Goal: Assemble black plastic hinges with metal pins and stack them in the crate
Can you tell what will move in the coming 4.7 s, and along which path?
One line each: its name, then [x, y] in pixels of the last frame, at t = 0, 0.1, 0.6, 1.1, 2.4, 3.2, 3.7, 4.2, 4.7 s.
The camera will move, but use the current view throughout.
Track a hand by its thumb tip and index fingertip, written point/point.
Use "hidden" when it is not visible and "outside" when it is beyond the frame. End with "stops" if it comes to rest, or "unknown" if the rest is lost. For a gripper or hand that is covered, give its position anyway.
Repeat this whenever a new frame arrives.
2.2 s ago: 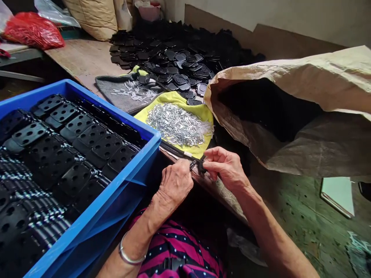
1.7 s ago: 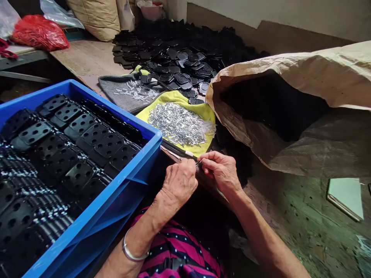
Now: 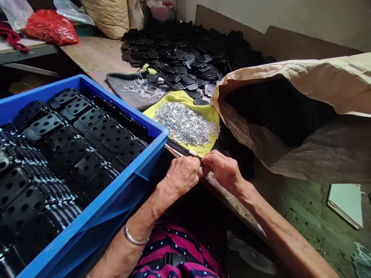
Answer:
black plastic hinge: [201, 163] [199, 169] [197, 188] [197, 188] [199, 161] [186, 176] [180, 180] [184, 187] [187, 188]
small metal pin: hidden hidden hidden hidden hidden hidden [193, 166] [192, 172] [194, 175]
left hand: [191, 168]/[195, 170] [191, 174]/[196, 176] [196, 198]/[199, 193] [198, 196]/[195, 193] [187, 168]/[191, 170] [184, 164]/[187, 167] [170, 163]/[189, 170] [183, 180]/[191, 178] [191, 186]/[196, 182]
right hand: [206, 164]/[202, 167] [205, 165]/[202, 169] [204, 180]/[202, 185] [204, 179]/[204, 185] [202, 161]/[202, 168] [204, 146]/[206, 148] [194, 167]/[199, 169] [194, 174]/[195, 173] [197, 175]/[198, 174]

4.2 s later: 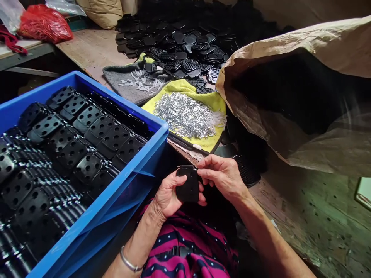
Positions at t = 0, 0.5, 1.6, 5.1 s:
left hand: [186, 176]/[195, 174] [195, 183]/[200, 178] [193, 185]/[191, 177] [154, 213]/[163, 207]
right hand: [197, 170]/[199, 169] [201, 171]/[202, 169] [203, 164]/[205, 172] [85, 211]/[100, 213]

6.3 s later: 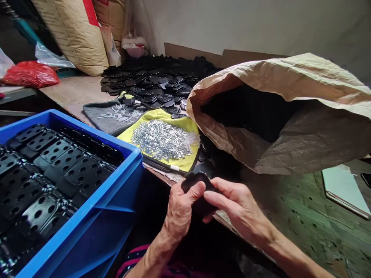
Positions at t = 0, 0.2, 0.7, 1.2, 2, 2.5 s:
plain black hinge plate: [200, 193] [181, 188] [172, 186] [164, 190] [170, 198] [175, 229]
left hand: [202, 180]/[205, 177] [181, 173]/[187, 173] [161, 165]/[176, 171] [172, 185]/[174, 182] [181, 212]/[180, 201] [181, 237]/[189, 222]
right hand: [207, 190]/[202, 195] [196, 170]/[199, 179] [198, 146]/[197, 148] [182, 162]/[183, 163] [177, 187]/[175, 192] [188, 207]/[183, 214]

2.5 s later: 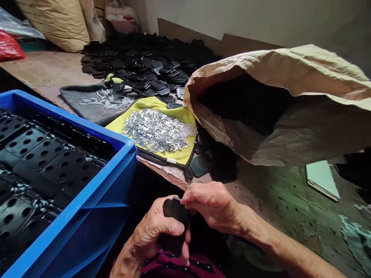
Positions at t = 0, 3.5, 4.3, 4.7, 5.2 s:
plain black hinge plate: [174, 224] [185, 183] [186, 187] [171, 186] [159, 190]
perforated black hinge plate: hidden hidden [229, 128] [191, 171] [171, 191]
left hand: [181, 231]/[188, 215] [199, 177]/[189, 174] [197, 177]/[189, 175] [156, 162]/[180, 158] [142, 171]/[170, 167]
right hand: [188, 202]/[183, 209] [233, 131]/[233, 127] [230, 121]/[231, 125] [195, 168]/[200, 171] [176, 183]/[182, 187]

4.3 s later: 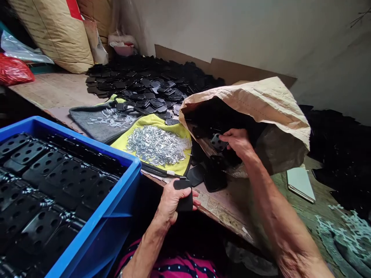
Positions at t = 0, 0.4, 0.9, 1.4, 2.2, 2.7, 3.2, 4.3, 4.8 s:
plain black hinge plate: [184, 195] [172, 195] [161, 199] [161, 202] [157, 207] [156, 213] [164, 214] [168, 212] [163, 204]
perforated black hinge plate: [219, 142] [187, 183] [172, 200] [161, 200] [157, 204] [156, 210] [164, 212] [168, 210] [163, 203]
left hand: [193, 187]/[186, 185] [158, 176]/[178, 171] [147, 184]/[170, 180] [165, 193]/[169, 187] [157, 194]/[161, 194] [161, 206]/[161, 201] [168, 202]/[169, 205] [176, 215]/[176, 208] [169, 208]/[167, 209]
right hand: [219, 137]/[220, 140] [191, 180]/[195, 182] [176, 193]/[181, 196] [168, 197]/[172, 205] [190, 154]/[190, 156] [191, 155]/[189, 155] [185, 163]/[184, 163] [168, 205]/[168, 204] [179, 164]/[180, 166]

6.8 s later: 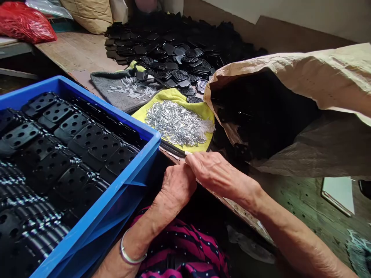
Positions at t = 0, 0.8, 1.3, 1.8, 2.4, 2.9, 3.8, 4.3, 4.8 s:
plain black hinge plate: [192, 173] [183, 188] [175, 193] [174, 196] [176, 199] [181, 202] [183, 200] stops
perforated black hinge plate: [192, 173] [183, 186] [175, 192] [174, 195] [176, 198] [181, 202] [183, 199] stops
small metal pin: hidden hidden hidden [181, 180] [184, 183] [184, 184] [191, 183] [190, 185] [189, 186]
left hand: [187, 173]/[189, 173] [175, 167]/[193, 179] [165, 171]/[185, 186] [168, 175]/[185, 191] [169, 178]/[180, 183] [171, 179]/[181, 186] [174, 179]/[188, 186] [173, 179]/[181, 182] [173, 179]/[181, 184]
right hand: [199, 165]/[194, 171] [204, 143]/[203, 143] [202, 147]/[202, 151] [186, 179]/[184, 180] [190, 188]/[186, 187] [189, 180]/[188, 185] [198, 182]/[196, 183] [196, 186]/[194, 191] [192, 185]/[192, 190]

